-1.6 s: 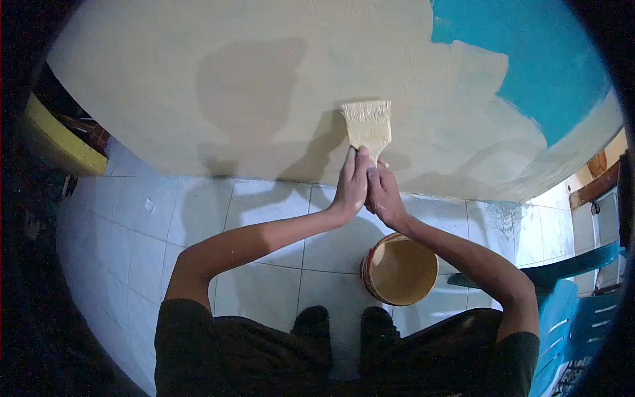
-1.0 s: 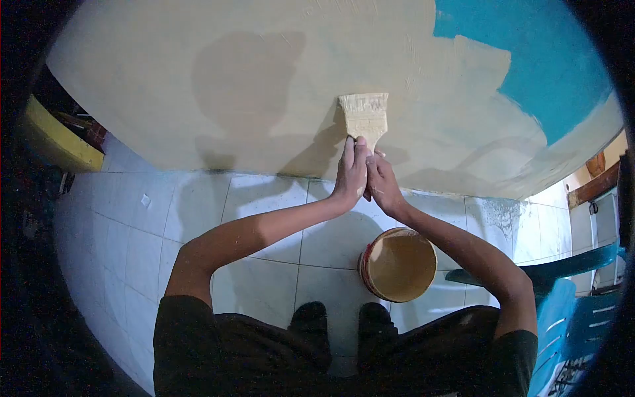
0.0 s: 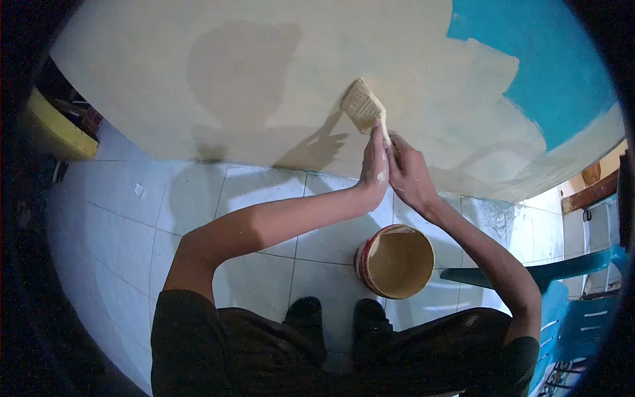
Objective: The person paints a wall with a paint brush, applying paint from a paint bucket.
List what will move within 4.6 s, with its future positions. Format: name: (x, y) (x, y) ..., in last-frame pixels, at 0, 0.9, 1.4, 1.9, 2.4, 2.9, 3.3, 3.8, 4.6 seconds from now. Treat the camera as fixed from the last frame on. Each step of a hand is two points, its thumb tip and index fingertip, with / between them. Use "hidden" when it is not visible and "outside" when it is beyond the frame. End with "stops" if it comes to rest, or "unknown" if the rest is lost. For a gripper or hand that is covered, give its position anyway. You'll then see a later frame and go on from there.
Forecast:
wide paint brush coated in cream paint: (371, 116) (376, 118) (459, 207) (399, 257) (394, 259) (393, 258) (412, 256) (441, 240) (342, 107)
left hand: (376, 123)/(385, 131) (388, 118)/(406, 135) (354, 192)/(360, 205) (311, 242)/(310, 238) (303, 253)/(302, 250) (304, 258)/(305, 252) (304, 261)/(306, 256) (311, 261)/(310, 257) (313, 258)/(312, 253)
right hand: (385, 147)/(386, 140) (392, 157)/(400, 151) (490, 226)/(483, 218) (418, 262)/(414, 257) (408, 264)/(406, 260) (405, 262)/(406, 259) (434, 263)/(428, 254) (467, 245)/(456, 266) (382, 145)/(362, 108)

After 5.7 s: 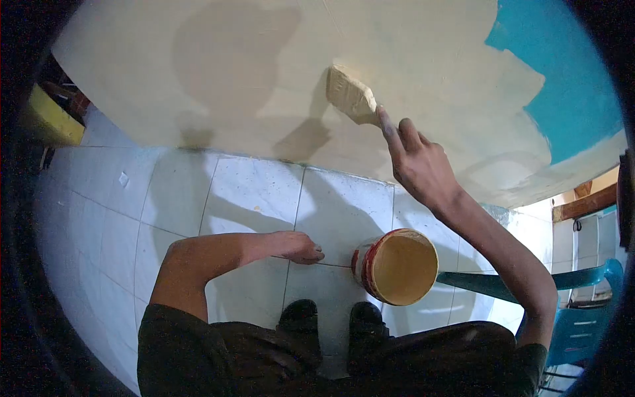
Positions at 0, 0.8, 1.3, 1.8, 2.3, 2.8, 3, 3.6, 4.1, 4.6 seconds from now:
wide paint brush coated in cream paint: (361, 104) (429, 129) (396, 123) (462, 144) (456, 140) (466, 147) (469, 147) (462, 142) (489, 161) (456, 237)
right hand: (398, 144)/(381, 108) (448, 165)/(445, 132) (424, 163)/(415, 125) (478, 181)/(481, 149) (473, 174)/(474, 147) (481, 182)/(485, 154) (483, 183)/(487, 156) (476, 179)/(480, 153) (496, 196)/(502, 173) (481, 259)/(473, 242)

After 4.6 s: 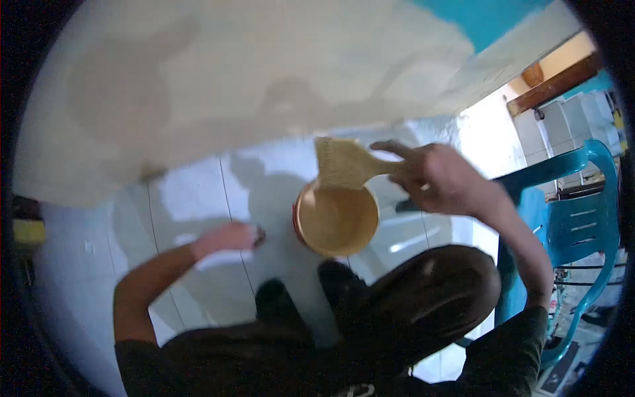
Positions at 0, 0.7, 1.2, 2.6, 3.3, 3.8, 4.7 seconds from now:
wide paint brush coated in cream paint: (360, 165) (328, 211) (331, 212) (377, 208) (417, 86) (401, 77) (402, 74)
left hand: (254, 243)/(252, 240) (252, 246)/(251, 242) (253, 243)/(253, 237) (258, 246)/(258, 243) (230, 249)/(229, 244) (234, 232)/(230, 229) (240, 232)/(239, 229)
right hand: (404, 178)/(386, 162) (349, 219)/(337, 211) (347, 216)/(342, 211) (400, 220)/(395, 233) (418, 105)/(410, 99) (401, 103)/(400, 94) (393, 102)/(395, 91)

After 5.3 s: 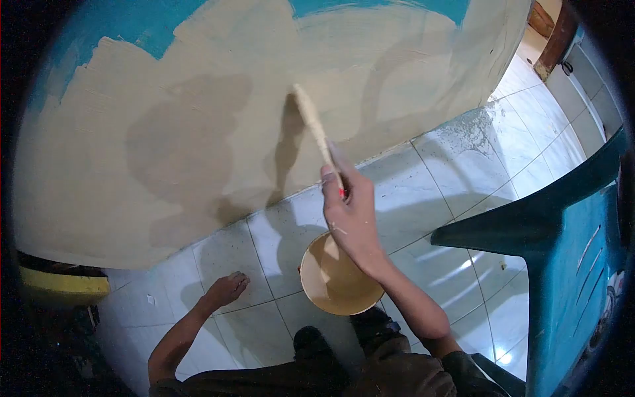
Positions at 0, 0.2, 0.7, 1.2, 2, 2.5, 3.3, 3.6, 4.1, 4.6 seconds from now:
wide paint brush coated in cream paint: (316, 128) (322, 120) (271, 154) (309, 140) (256, 174) (327, 129) (313, 109) (301, 131) (329, 96) (368, 90)
right hand: (324, 173)/(325, 147) (327, 164)/(332, 138) (284, 198)/(289, 163) (310, 185)/(319, 157) (269, 211)/(269, 181) (329, 174)/(335, 149) (312, 162)/(324, 130) (333, 171)/(324, 142) (371, 115)/(351, 107) (406, 114)/(390, 102)

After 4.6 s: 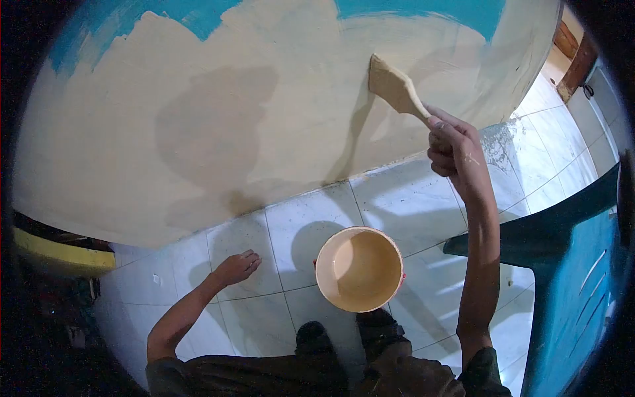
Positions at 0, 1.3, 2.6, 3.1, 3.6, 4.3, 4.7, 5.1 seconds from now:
wide paint brush coated in cream paint: (402, 94) (349, 111) (355, 273) (359, 270) (366, 276) (382, 287) (446, 155) (472, 117)
left hand: (257, 266)/(258, 262) (255, 266)/(255, 262) (290, 299)/(292, 293) (287, 300)/(289, 294) (286, 290)/(287, 285) (260, 294)/(262, 289) (272, 300)/(273, 296) (284, 306)/(284, 304)
right hand: (435, 120)/(420, 108) (378, 129)/(362, 125) (369, 287)/(366, 278) (367, 284)/(369, 275) (395, 293)/(388, 279) (411, 301)/(400, 295) (450, 187)/(440, 183) (472, 135)/(458, 133)

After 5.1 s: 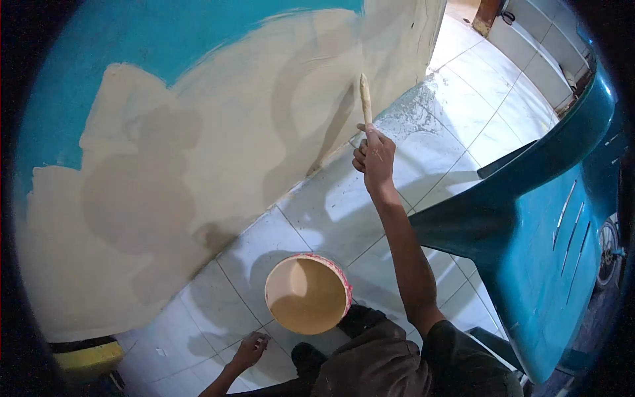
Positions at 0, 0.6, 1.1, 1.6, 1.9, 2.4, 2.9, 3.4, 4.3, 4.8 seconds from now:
wide paint brush coated in cream paint: (366, 105) (370, 101) (371, 97) (329, 125) (254, 163) (261, 53) (218, 54) (154, 117) (150, 158) (305, 38)
left hand: (266, 341)/(267, 339) (260, 338)/(261, 335) (260, 339)/(262, 336) (259, 338)/(261, 336) (262, 338)/(264, 335) (268, 336)/(269, 332) (267, 314)/(269, 308) (252, 302)/(252, 295) (252, 304)/(253, 296) (247, 306)/(248, 299)
right hand: (371, 125)/(357, 127) (367, 125)/(353, 128) (367, 117)/(353, 120) (330, 157)/(317, 165) (277, 191)/(278, 211) (271, 101)/(268, 123) (261, 66)/(252, 82) (177, 156)/(204, 158) (176, 198)/(195, 185) (344, 56)/(334, 66)

